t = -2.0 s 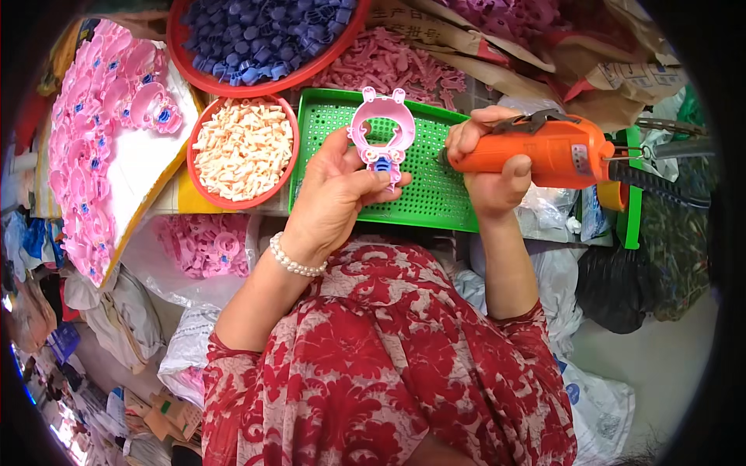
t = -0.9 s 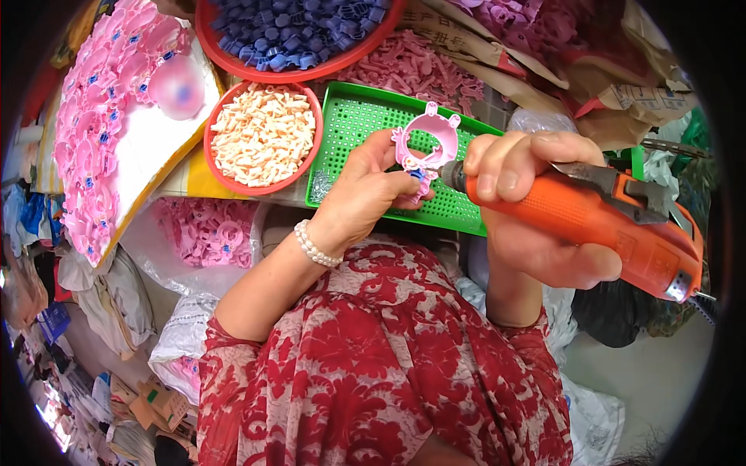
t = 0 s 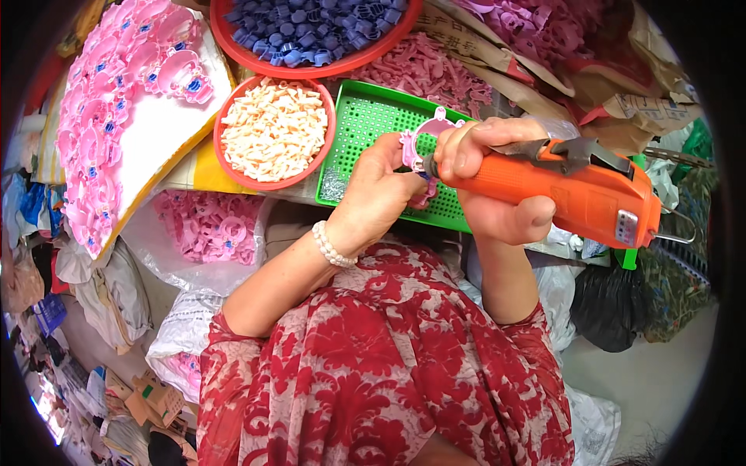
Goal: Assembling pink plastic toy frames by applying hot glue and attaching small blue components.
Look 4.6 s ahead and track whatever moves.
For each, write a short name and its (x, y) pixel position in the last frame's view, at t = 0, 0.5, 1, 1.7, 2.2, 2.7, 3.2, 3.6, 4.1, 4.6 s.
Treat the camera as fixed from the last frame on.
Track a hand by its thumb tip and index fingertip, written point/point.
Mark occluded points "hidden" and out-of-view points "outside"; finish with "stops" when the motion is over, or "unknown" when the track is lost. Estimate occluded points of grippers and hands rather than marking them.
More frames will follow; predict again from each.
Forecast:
orange electric screwdriver: (554, 190) (600, 217) (567, 202) (576, 167) (555, 127) (547, 129) (553, 129) (607, 194) (586, 213) (574, 197)
pink toy frame with blue insert: (429, 149) (371, 215) hidden hidden hidden hidden hidden hidden hidden hidden
pink toy frame with blue insert: (184, 77) (184, 77) (184, 77) (178, 81) (182, 85) (339, 128) (386, 136) (402, 133) (408, 136) (409, 136)
left hand: (426, 177)/(425, 145) (334, 235)/(352, 184) (176, 176)/(163, 171) (193, 98)/(176, 112) (177, 123)/(170, 108) (334, 182)/(330, 134) (390, 183)/(385, 151) (413, 174)/(405, 141) (417, 175)/(409, 148) (419, 174)/(409, 148)
right hand: (566, 221)/(486, 119) (641, 294)/(587, 146) (590, 245)/(513, 132) (580, 188)/(518, 114) (546, 132)/(503, 88) (540, 134)/(499, 91) (547, 137)/(503, 89) (629, 251)/(569, 114) (611, 282)/(547, 129) (604, 254)/(522, 111)

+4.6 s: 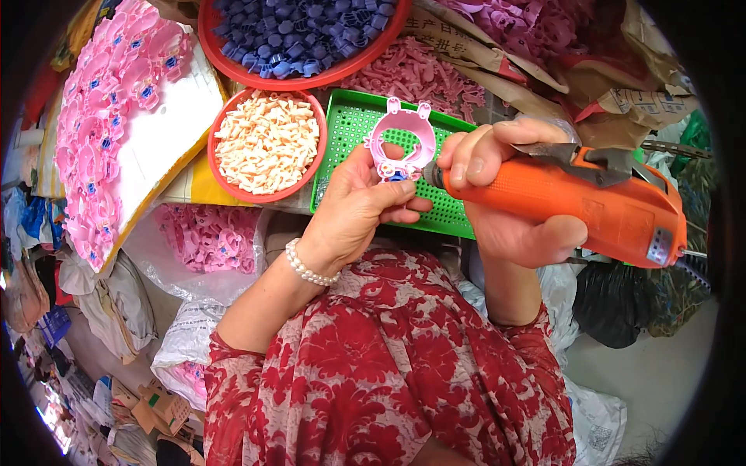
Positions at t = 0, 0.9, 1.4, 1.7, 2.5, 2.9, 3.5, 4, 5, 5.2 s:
orange electric screwdriver: (568, 203) (549, 157) (548, 159) (548, 156) (571, 213) (547, 184) (541, 186) (570, 217) (555, 190) (549, 184)
pink toy frame with blue insert: (402, 143) (396, 136) (405, 138) (408, 140) (414, 141) (411, 141) (404, 138) (206, 216) hidden hidden
left hand: (413, 181)/(403, 155) (408, 174)/(395, 134) (412, 175)/(406, 150) (414, 175)/(409, 154) (422, 177)/(421, 156) (422, 179)/(423, 156) (416, 178)/(419, 149) (244, 234)/(215, 195) (84, 241)/(86, 240) (87, 214)/(84, 213)
right hand: (599, 260)/(512, 116) (538, 164)/(494, 113) (537, 166)/(495, 119) (540, 165)/(494, 117) (608, 295)/(524, 125) (586, 215)/(479, 100) (578, 231)/(481, 117) (619, 277)/(551, 131) (570, 224)/(502, 125) (564, 214)/(490, 119)

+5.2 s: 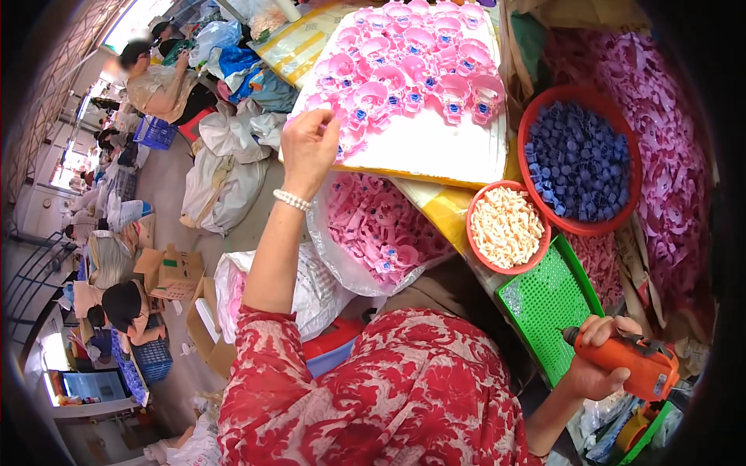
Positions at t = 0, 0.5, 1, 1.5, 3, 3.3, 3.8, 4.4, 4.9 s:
orange electric screwdriver: (627, 361) (626, 363) (628, 362) (636, 357) (638, 365) (629, 393) (625, 383) (617, 381) (629, 369)
pink toy frame with blue insert: (369, 100) (370, 101) (396, 116) (500, 270) (561, 302) (567, 305) (568, 305) (566, 305) (567, 297)
left hand: (338, 123)/(334, 119) (376, 119)/(349, 107) (405, 147)/(390, 117) (492, 311)/(503, 272) (545, 327)/(554, 302) (552, 327)/(562, 304) (553, 329)/(564, 307) (551, 329)/(562, 309) (552, 320)/(560, 299)
right hand: (625, 379)/(624, 314) (622, 382)/(622, 319) (623, 379)/(622, 321) (633, 365)/(628, 313) (639, 375)/(636, 316) (618, 445)/(646, 349) (619, 422)/(632, 332) (614, 415)/(620, 330) (629, 378)/(625, 329)

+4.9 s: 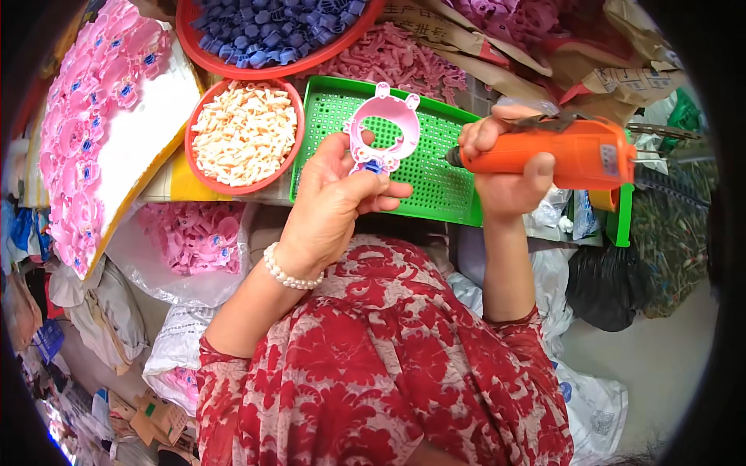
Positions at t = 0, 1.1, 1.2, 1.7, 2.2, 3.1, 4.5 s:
orange electric screwdriver: (550, 153) (560, 165) (578, 178) (569, 196) (543, 166) (576, 206) (540, 171)
pink toy frame with blue insert: (384, 130) (400, 130) (402, 132) (410, 132) (404, 134) (272, 208) hidden
pink toy frame with blue insert: hidden hidden hidden hidden hidden (71, 242) (97, 210)
left hand: (383, 173)/(378, 140) (404, 165)/(393, 135) (405, 167)/(396, 138) (409, 167)/(404, 143) (411, 171)/(406, 143) (259, 243)/(253, 206) (110, 218)/(85, 202)
right hand: (561, 166)/(498, 108) (576, 181)/(510, 111) (604, 214)/(535, 115) (612, 267)/(517, 94) (584, 204)/(471, 86) (624, 259)/(548, 116) (562, 204)/(481, 110)

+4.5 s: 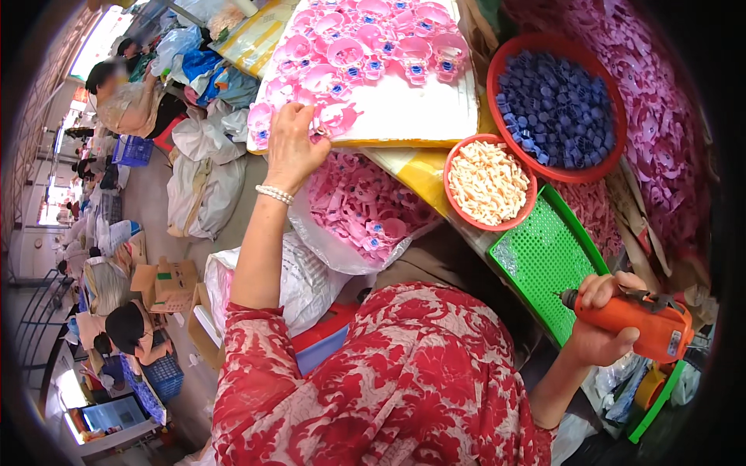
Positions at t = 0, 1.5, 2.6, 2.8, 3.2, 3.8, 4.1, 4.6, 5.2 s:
orange electric screwdriver: (633, 320) (635, 308) (638, 346) (636, 341) (633, 345) (631, 324) (631, 323) (643, 357) (634, 337)
pink toy frame with blue insert: (331, 120) (581, 273) (580, 263) (579, 262) (580, 263) (582, 257) (585, 260) (581, 266) (578, 263)
left hand: (324, 134)/(315, 104) (543, 298)/(551, 278) (554, 291)/(557, 278) (554, 291)/(558, 279) (555, 291)/(558, 280) (555, 285)/(560, 265) (557, 288)/(561, 272) (555, 295)/(557, 281) (558, 296)/(561, 283)
right hand: (634, 343)/(625, 270) (631, 312)/(620, 262) (637, 395)/(641, 286) (634, 391)/(636, 283) (625, 393)/(629, 294) (628, 332)/(619, 278) (628, 332)/(618, 278) (635, 416)/(655, 311) (632, 393)/(637, 282)

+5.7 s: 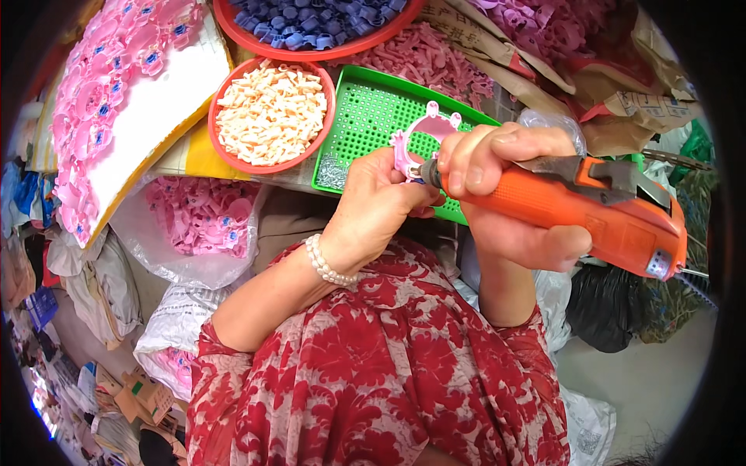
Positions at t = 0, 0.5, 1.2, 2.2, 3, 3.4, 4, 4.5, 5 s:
orange electric screwdriver: (568, 210) (579, 278) (555, 249) (578, 216) (588, 174) (578, 177) (564, 108) (556, 51) hidden
pink toy frame with blue insert: (428, 143) (401, 203) hidden hidden hidden hidden hidden hidden hidden
pink toy frame with blue insert: hidden (83, 193) (83, 193) (99, 175) (101, 177) (114, 176) (114, 180) (84, 193) (78, 224)
left hand: (438, 188)/(436, 170) (384, 243)/(389, 203) (129, 210)/(129, 211) (103, 184)/(83, 177) (103, 197)/(97, 171) (122, 193)/(106, 162) (121, 196)/(111, 187) (96, 198)/(81, 183) (75, 231)/(74, 212)
right hand: (596, 277)/(518, 140) (627, 331)/(598, 181) (592, 267)/(521, 149) (587, 229)/(530, 135) (573, 189)/(530, 126) (581, 185)/(547, 128) (562, 103)/(539, 73) (533, 54)/(536, 34) (205, 150)/(203, 60)

